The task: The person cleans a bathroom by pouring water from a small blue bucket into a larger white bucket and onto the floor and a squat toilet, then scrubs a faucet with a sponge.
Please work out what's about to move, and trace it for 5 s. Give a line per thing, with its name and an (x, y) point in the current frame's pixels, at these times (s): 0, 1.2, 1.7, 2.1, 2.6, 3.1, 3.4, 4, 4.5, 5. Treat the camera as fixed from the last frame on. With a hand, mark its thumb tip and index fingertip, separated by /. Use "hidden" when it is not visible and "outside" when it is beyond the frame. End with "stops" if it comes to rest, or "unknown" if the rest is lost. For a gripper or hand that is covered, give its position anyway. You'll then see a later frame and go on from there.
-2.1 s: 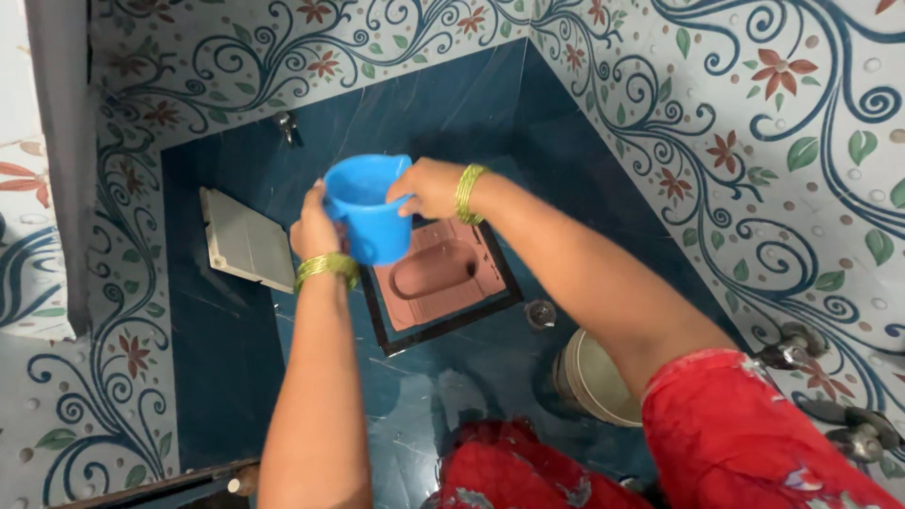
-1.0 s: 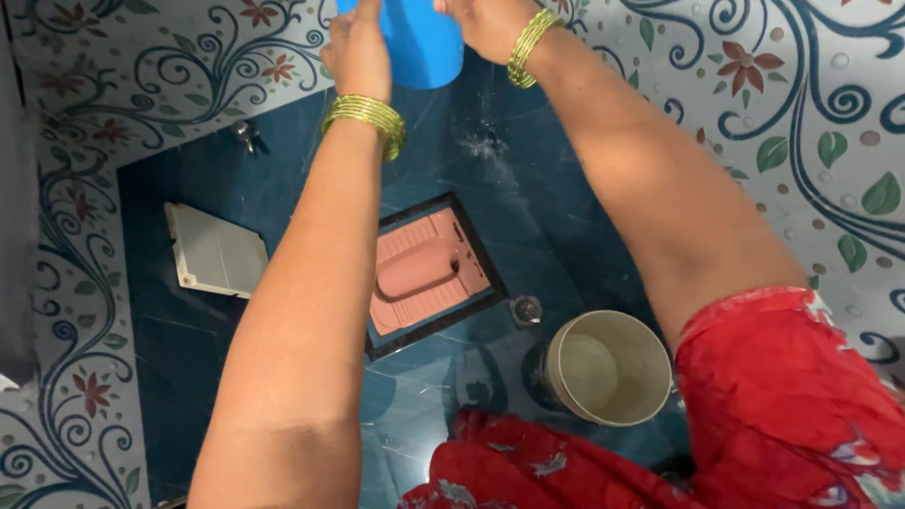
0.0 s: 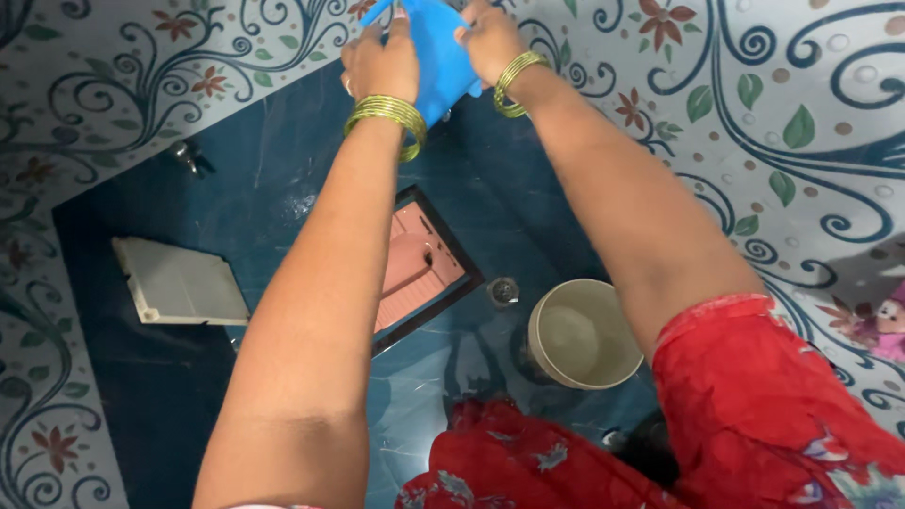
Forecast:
blue plastic mug: (436, 59) (679, 205) (674, 266) (662, 303) (641, 322) (608, 322) (579, 331) (539, 339) (572, 323) (604, 346)
left hand: (401, 17)/(377, 25) (654, 152)/(636, 89) (647, 256)/(650, 240) (627, 315)/(638, 295) (602, 332)/(618, 314) (569, 376)/(577, 338) (571, 377)/(566, 340) (566, 373)/(576, 339) (567, 371)/(579, 336) (579, 382)/(565, 335)
right hand: (460, 32)/(466, 26) (700, 156)/(713, 136) (674, 273)/(677, 254) (659, 327)/(668, 310) (636, 350)/(636, 338) (601, 338)/(600, 331) (581, 336)/(581, 329) (550, 347)/(554, 331) (565, 344)/(566, 332) (595, 370)/(594, 363)

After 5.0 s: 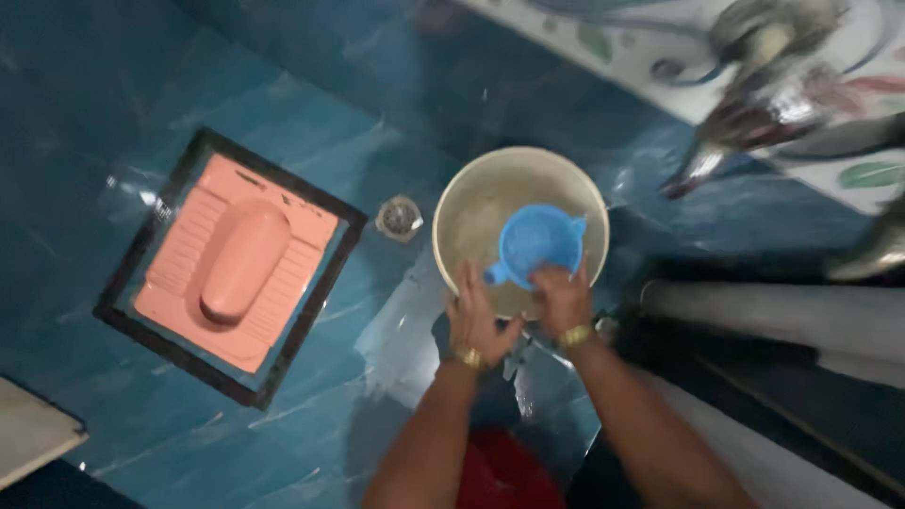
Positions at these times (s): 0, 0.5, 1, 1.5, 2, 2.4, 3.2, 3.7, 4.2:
blue plastic mug: (539, 246) (544, 302) hidden hidden hidden (429, 348) (890, 186) (852, 164) (788, 90)
left hand: (525, 323)/(477, 264) (496, 352)/(455, 324) unknown
right hand: (541, 287)/(535, 279) (547, 344)/(555, 317) unknown

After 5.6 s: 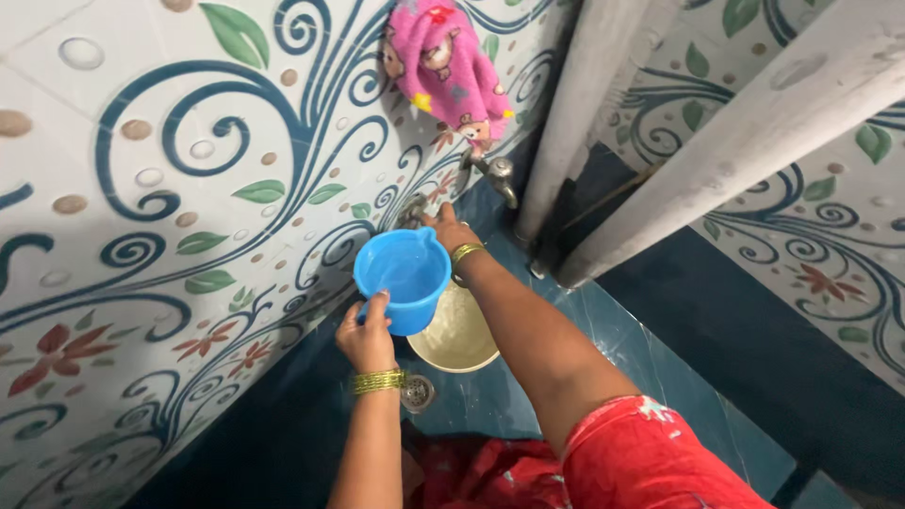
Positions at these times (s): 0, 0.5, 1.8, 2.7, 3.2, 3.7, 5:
blue plastic mug: (403, 279) (392, 280) (408, 279) (421, 319) (452, 353) (503, 358) (780, 382)
large off-white bucket: (457, 328) (457, 328) (457, 328) (457, 328) (457, 328) (464, 315) (750, 418)
left hand: (381, 292)/(381, 299) (371, 296)/(372, 299) (387, 296)/(388, 301) (404, 347)/(403, 347) (439, 381)/(441, 382) (489, 380)/(494, 385) (748, 391)/(747, 403)
right hand: (423, 243)/(421, 218) (446, 248)/(426, 232) (441, 252)/(418, 239) (461, 265)/(446, 219) (517, 360)/(500, 332) (510, 348)/(504, 342) (805, 445)/(796, 421)

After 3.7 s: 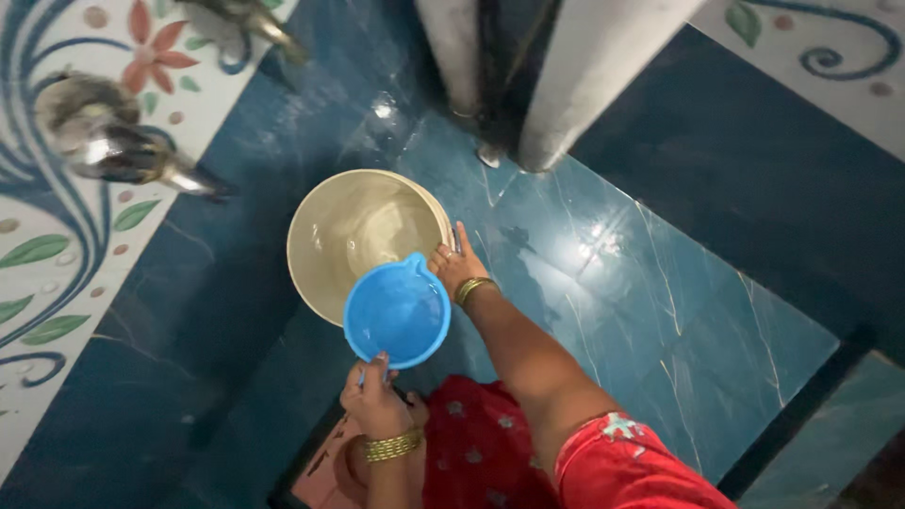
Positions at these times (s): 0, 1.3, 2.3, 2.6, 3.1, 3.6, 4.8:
blue plastic mug: (397, 314) (870, 340) hidden hidden hidden hidden hidden
large off-white bucket: (368, 243) (686, 294) stops
left hand: (375, 353)/(386, 356) (797, 369)/(792, 387) unknown
right hand: (439, 275)/(435, 267) (873, 375)/(859, 334) unknown

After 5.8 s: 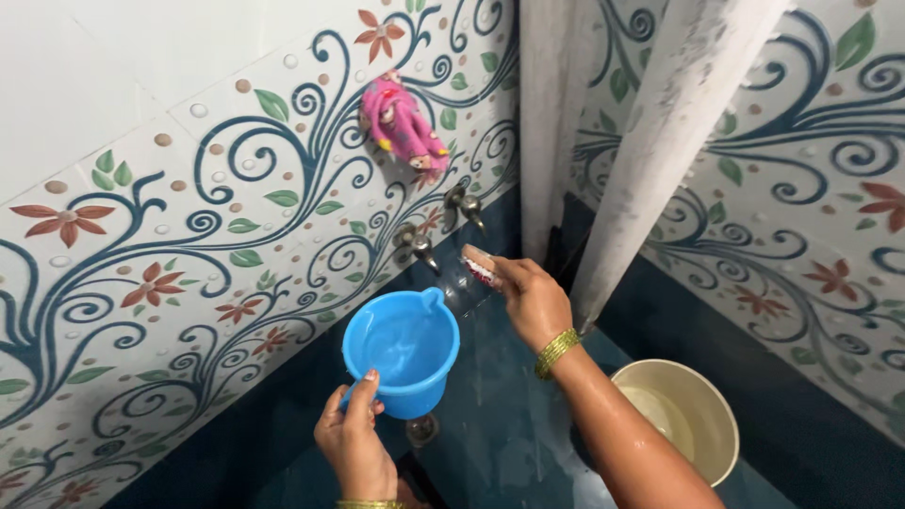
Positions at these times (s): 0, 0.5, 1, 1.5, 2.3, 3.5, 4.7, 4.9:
blue plastic mug: (402, 351) (349, 305) (345, 287) (351, 282) (369, 282) (380, 219) (380, 240) (379, 241)
oval scrub brush: (484, 267) (424, 233) (432, 227) (423, 238) (422, 224) (457, 234) (432, 218) (432, 218)
left hand: (368, 377)/(371, 384) (330, 324)/(331, 327) (325, 301)/(325, 306) (332, 297)/(333, 299) (352, 291)/(353, 292) (351, 202)/(353, 216) (356, 221)/(356, 235) (356, 220)/(360, 234)
right hand: (499, 279)/(497, 260) (417, 244)/(425, 228) (423, 248)/(433, 229) (417, 269)/(410, 250) (413, 247)/(409, 227) (412, 242)/(432, 220) (412, 249)/(443, 218) (410, 254)/(443, 226)

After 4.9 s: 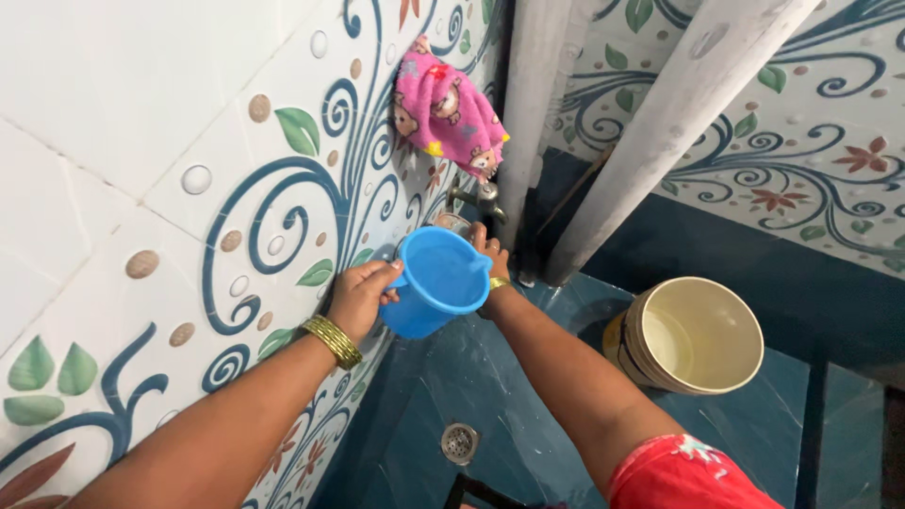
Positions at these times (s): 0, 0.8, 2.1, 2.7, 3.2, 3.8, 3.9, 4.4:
blue plastic mug: (437, 280) (425, 302) (436, 276) (420, 270) (418, 268) (412, 283) (412, 282) (414, 273)
oval scrub brush: (455, 226) (469, 236) (474, 227) (471, 230) (447, 233) (426, 242) (429, 240) hidden
left hand: (398, 265)/(404, 281) (371, 288)/(386, 308) (410, 283)/(407, 295) (401, 281)/(394, 291) (398, 277)/(394, 284) (398, 300)/(380, 304) (400, 295)/(386, 298) (404, 305)/(386, 299)
right hand: (450, 278)/(472, 231) (459, 274)/(460, 250) (462, 260)/(466, 230) (453, 269)/(464, 235) (416, 284)/(434, 254) (370, 301)/(380, 276) (369, 301)/(381, 277) (381, 318)/(391, 293)

